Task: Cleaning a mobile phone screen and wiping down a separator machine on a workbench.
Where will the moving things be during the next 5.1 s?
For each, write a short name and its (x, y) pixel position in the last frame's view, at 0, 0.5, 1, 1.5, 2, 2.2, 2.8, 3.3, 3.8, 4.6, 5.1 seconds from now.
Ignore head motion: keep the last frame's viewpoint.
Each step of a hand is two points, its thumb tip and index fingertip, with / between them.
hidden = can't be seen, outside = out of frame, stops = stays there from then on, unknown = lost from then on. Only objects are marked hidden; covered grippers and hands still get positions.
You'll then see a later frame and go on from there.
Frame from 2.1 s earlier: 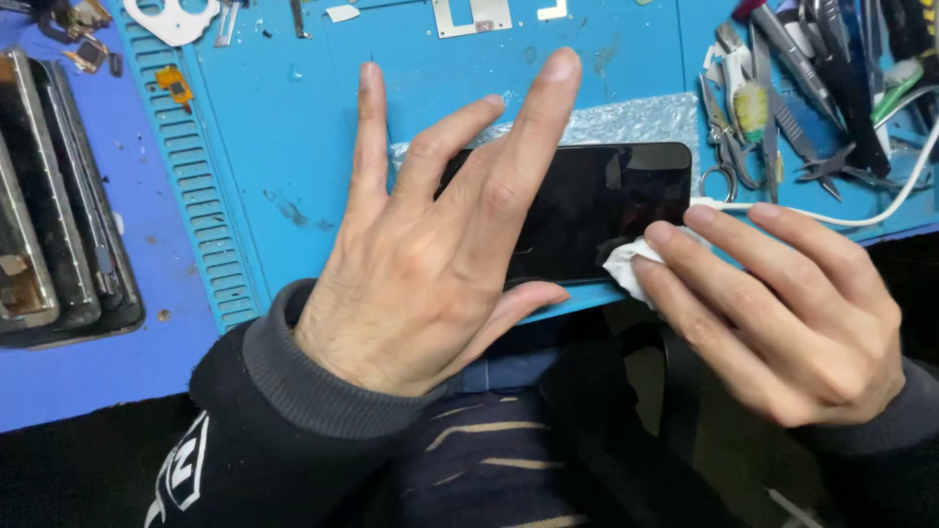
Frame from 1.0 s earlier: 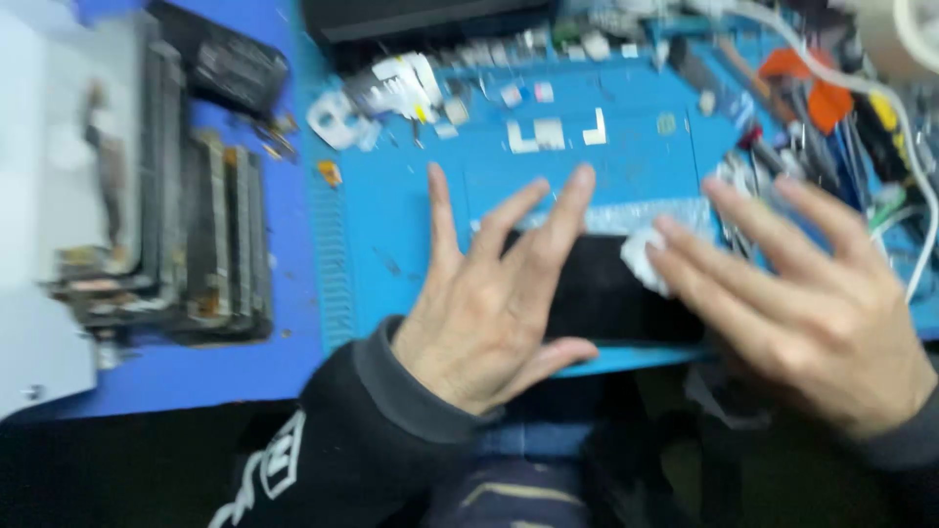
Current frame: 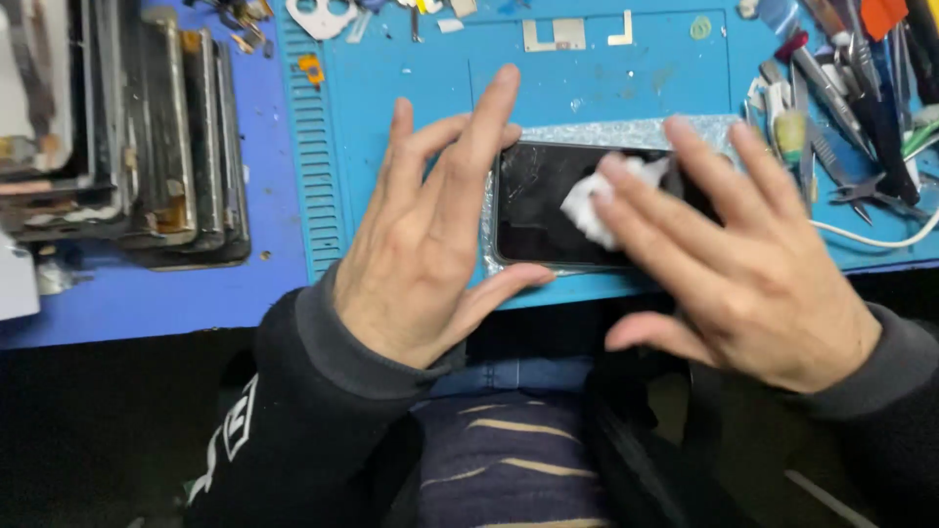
crumpled white cleaning wipe: (599, 202) (683, 204) (593, 228) (547, 254) (532, 203) (551, 167) (560, 168) (575, 243) (612, 272) (586, 251) (625, 259)
left hand: (549, 288)/(500, 90) (549, 305)/(516, 91) (546, 306)/(508, 97) (545, 317)/(509, 115) (541, 322)/(516, 121) (549, 329)/(514, 115) (559, 335)/(516, 119) (557, 333)/(514, 119) (564, 318)/(519, 123) (554, 324)/(525, 130) (550, 323)/(521, 133)
right hand: (616, 326)/(612, 198) (682, 333)/(680, 209) (617, 367)/(599, 219) (592, 353)/(564, 212) (567, 340)/(534, 193) (570, 333)/(537, 188) (584, 334)/(551, 189) (623, 373)/(585, 229) (659, 399)/(630, 256) (613, 391)/(590, 251) (644, 393)/(624, 265)

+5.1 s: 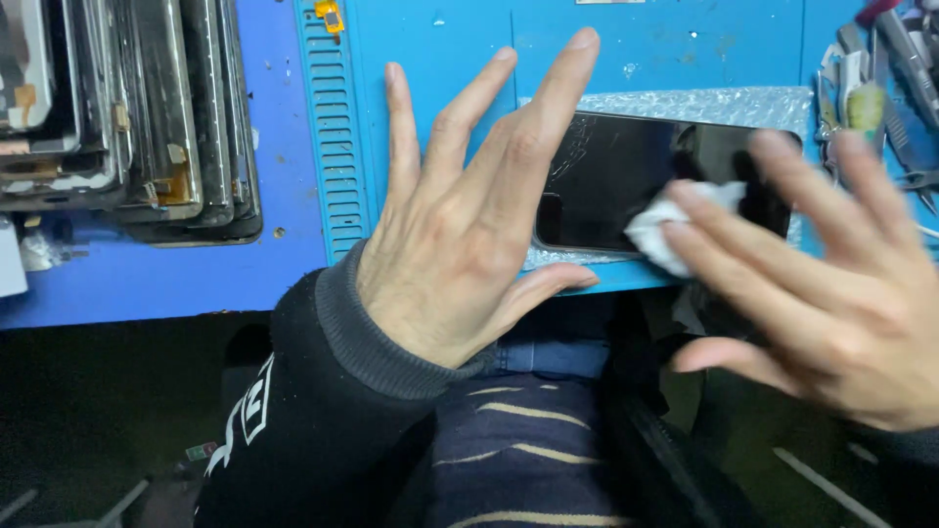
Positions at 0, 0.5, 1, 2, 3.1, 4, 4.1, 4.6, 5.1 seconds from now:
crumpled white cleaning wipe: (668, 226) (697, 138) (634, 123) (611, 141) (644, 189) (714, 179) (721, 175) (765, 203) (724, 231)
left hand: (577, 295)/(566, 69) (582, 296)/(572, 74) (587, 296)/(576, 69) (591, 298)/(583, 68) (595, 272)/(579, 72) (601, 279)/(576, 82) (600, 279)/(575, 82) (609, 277)/(575, 79) (598, 286)/(583, 80)
right hand: (680, 373)/(668, 233) (641, 316)/(655, 160) (623, 310)/(625, 142) (620, 318)/(617, 145) (665, 329)/(645, 184) (731, 325)/(715, 188) (732, 329)/(724, 188) (779, 358)/(761, 223) (734, 366)/(730, 231)

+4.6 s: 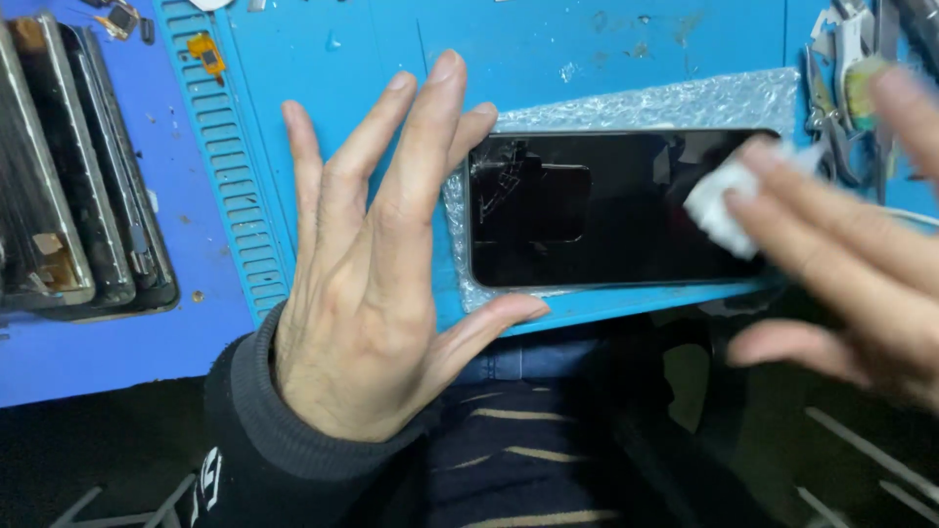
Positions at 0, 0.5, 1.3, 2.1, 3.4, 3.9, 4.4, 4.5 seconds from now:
crumpled white cleaning wipe: (726, 201) (675, 243) (543, 263) (516, 247) (531, 252) (537, 177) (645, 168) (567, 172)
left hand: (539, 313)/(444, 104) (534, 318)/(451, 107) (529, 327)/(454, 118) (532, 331)/(434, 146) (523, 305)/(418, 155) (543, 327)/(407, 159) (543, 323)/(400, 168) (540, 324)/(406, 151)
right hand: (745, 380)/(721, 227) (692, 394)/(680, 244) (578, 408)/(538, 262) (531, 394)/(502, 243) (548, 405)/(507, 257) (548, 336)/(520, 160) (638, 343)/(646, 154) (587, 339)/(579, 157)

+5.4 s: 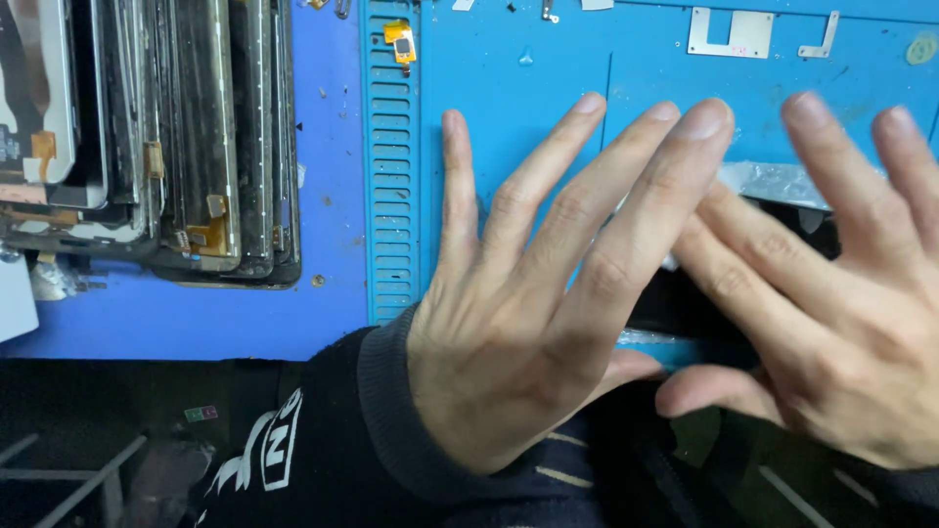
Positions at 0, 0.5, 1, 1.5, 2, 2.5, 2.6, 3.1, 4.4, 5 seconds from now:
crumpled white cleaning wipe: (678, 242) (667, 284) (643, 288) (684, 307) (841, 249) (831, 312) (805, 348) (905, 248) (862, 317) (639, 316)
left hand: (661, 360)/(675, 164) (681, 354)/(676, 168) (659, 368)/(696, 142) (660, 388)/(691, 150) (667, 377)/(681, 163) (671, 359)/(685, 138) (672, 359)/(689, 137) (672, 358)/(683, 129) (672, 361)/(693, 130) (632, 373)/(675, 163)
right hand: (658, 393)/(674, 214) (672, 448)/(657, 291) (667, 452)/(653, 288) (718, 464)/(703, 303) (816, 420)/(848, 253) (817, 466)/(850, 320) (815, 491)/(836, 343) (845, 416)/(914, 250) (843, 455)/(881, 314) (654, 481)/(636, 306)

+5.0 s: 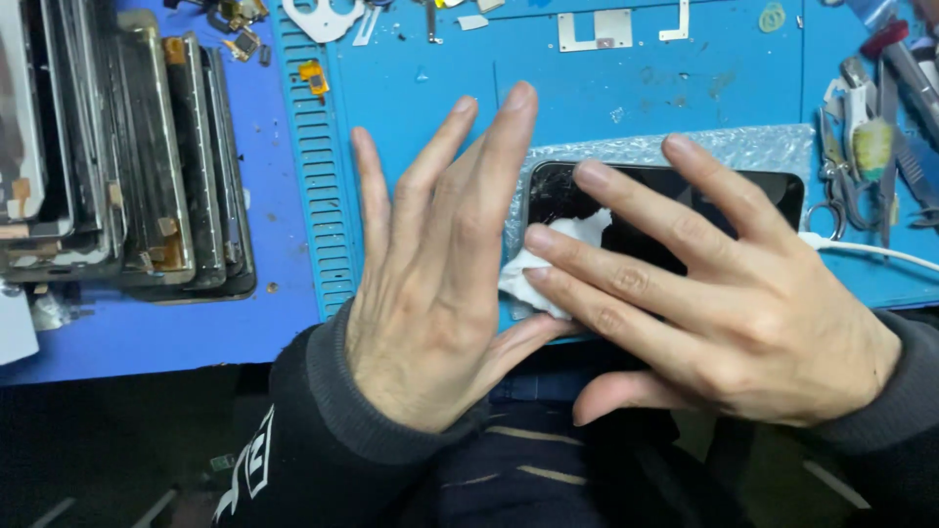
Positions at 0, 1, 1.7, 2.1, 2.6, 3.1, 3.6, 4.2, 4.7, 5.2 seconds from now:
crumpled white cleaning wipe: (543, 268) (560, 195) (714, 278) (672, 280) (563, 189) (702, 266) (746, 250) (776, 225) (761, 280) (694, 176)
left hand: (562, 329)/(512, 128) (576, 342)/(513, 123) (576, 349)/(521, 132) (571, 348)/(514, 136) (575, 337)/(516, 128) (574, 337)/(509, 126) (587, 334)/(522, 123) (588, 318)/(510, 112) (585, 315)/(513, 110) (585, 336)/(524, 136)
right hand: (581, 413)/(535, 259) (584, 350)/(562, 189) (733, 409)/(719, 277) (705, 422)/(676, 285) (599, 367)/(574, 206) (731, 414)/(698, 275) (763, 346)/(766, 214) (774, 361)/(780, 240) (772, 396)/(771, 279) (690, 330)/(691, 185)

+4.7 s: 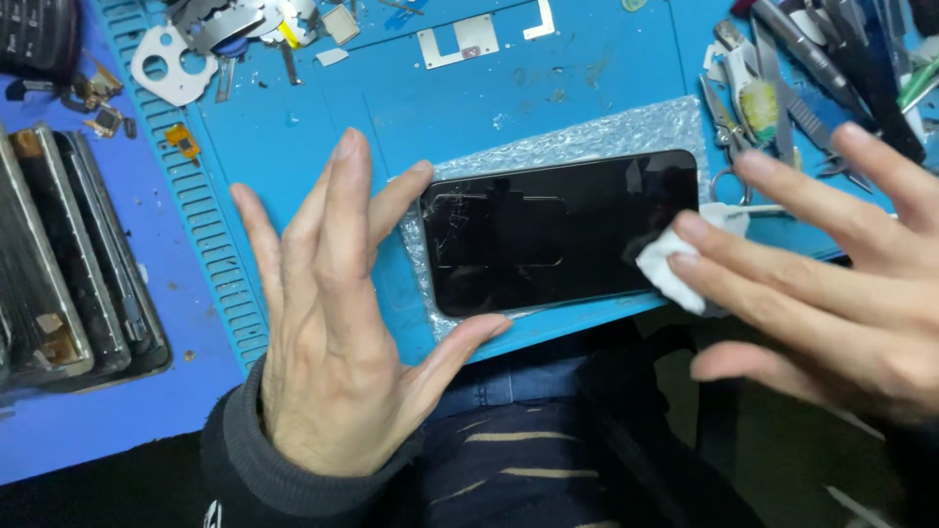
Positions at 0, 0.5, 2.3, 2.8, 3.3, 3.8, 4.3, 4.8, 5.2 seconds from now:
crumpled white cleaning wipe: (676, 261) (585, 171) hidden (681, 247) (684, 180) (688, 158) (603, 283) (644, 286) (458, 263)
left hand: (503, 329)/(345, 155) (506, 350)/(368, 176) (513, 345)/(371, 170) (520, 335)/(371, 159) (517, 327)/(371, 164) (521, 331)/(365, 168) (515, 329)/(368, 170) (503, 357)/(365, 180) (503, 379)/(375, 182)
right hand: (706, 376)/(682, 261) (614, 324)/(581, 181) unknown

